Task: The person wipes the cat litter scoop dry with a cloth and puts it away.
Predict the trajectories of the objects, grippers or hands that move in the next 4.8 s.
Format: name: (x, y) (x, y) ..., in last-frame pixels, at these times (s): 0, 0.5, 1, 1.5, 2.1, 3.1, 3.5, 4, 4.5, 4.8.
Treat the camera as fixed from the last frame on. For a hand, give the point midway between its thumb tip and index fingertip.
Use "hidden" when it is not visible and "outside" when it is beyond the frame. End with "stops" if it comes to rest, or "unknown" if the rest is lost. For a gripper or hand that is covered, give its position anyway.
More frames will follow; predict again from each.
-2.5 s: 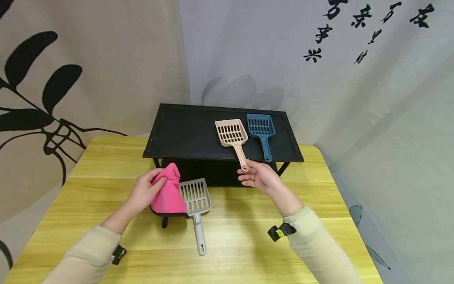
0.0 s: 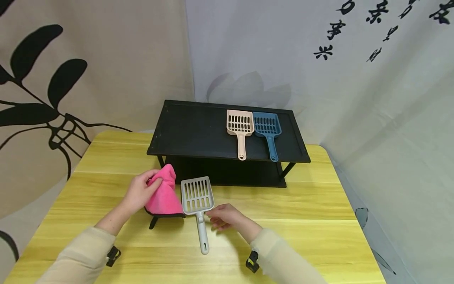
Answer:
white litter scoop: (199, 207) (198, 207) (204, 207) (208, 202) (218, 202) (217, 203) (217, 205) (217, 205) (215, 209) (212, 207)
pink cloth with black trim: (165, 194) (165, 194) (165, 193) (167, 193) (171, 192) (192, 208) (187, 206) (175, 202) (185, 198) (188, 202)
left hand: (159, 176) (160, 177) (160, 176) (161, 175) (168, 174) (208, 204) (200, 205) (185, 196) (194, 187) (206, 196)
right hand: (203, 216) (198, 221) (202, 216) (214, 210) (228, 208) (224, 208) (226, 208) (229, 209) (224, 211) (219, 210)

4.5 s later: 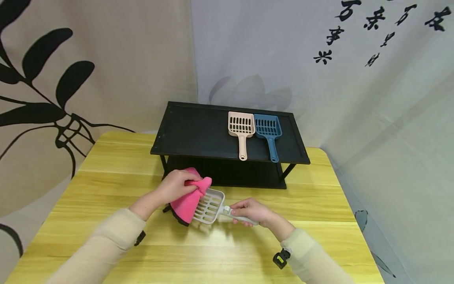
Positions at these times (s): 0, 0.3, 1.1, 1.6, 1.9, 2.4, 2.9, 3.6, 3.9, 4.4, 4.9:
white litter scoop: (216, 207) (213, 206) (218, 209) (222, 200) (223, 202) (220, 197) (217, 201) (224, 200) (222, 210) (219, 209) (223, 206)
pink cloth with black trim: (187, 196) (189, 200) (181, 198) (174, 195) (174, 195) (194, 202) (188, 198) (182, 191) (189, 190) (193, 203) (184, 197)
left hand: (195, 186) (207, 195) (187, 182) (176, 177) (177, 178) (200, 189) (192, 182) (182, 173) (192, 175) (204, 188) (188, 180)
right hand: (225, 211) (220, 210) (229, 213) (235, 213) (237, 214) (229, 211) (230, 213) (236, 211) (232, 213) (228, 212) (235, 211)

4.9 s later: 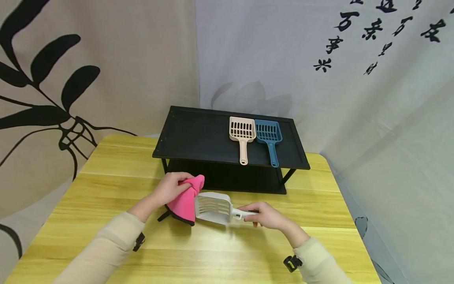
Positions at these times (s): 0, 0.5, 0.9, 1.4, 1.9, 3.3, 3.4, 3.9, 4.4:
white litter scoop: (223, 210) (220, 214) (224, 216) (234, 208) (231, 194) (211, 151) (211, 151) (210, 149) (210, 140)
pink cloth with black trim: (185, 200) (194, 201) (193, 211) (183, 209) (171, 199) (165, 203) stops
left hand: (190, 183) (201, 184) (206, 194) (191, 188) (172, 178) (164, 183) stops
right hand: (236, 215) (236, 216) (240, 216) (249, 212) (248, 200) (218, 167) (220, 170) (222, 174) (216, 165)

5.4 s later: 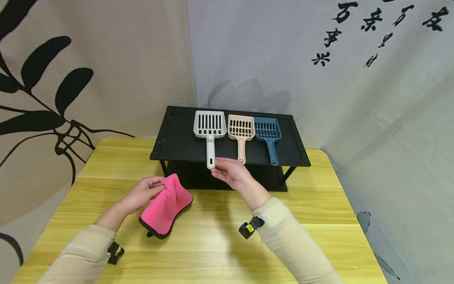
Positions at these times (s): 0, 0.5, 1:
pink cloth with black trim: (166, 206) (167, 206) (157, 198)
left hand: (164, 185) (165, 185) (154, 177)
right hand: (210, 160) (211, 158) (218, 166)

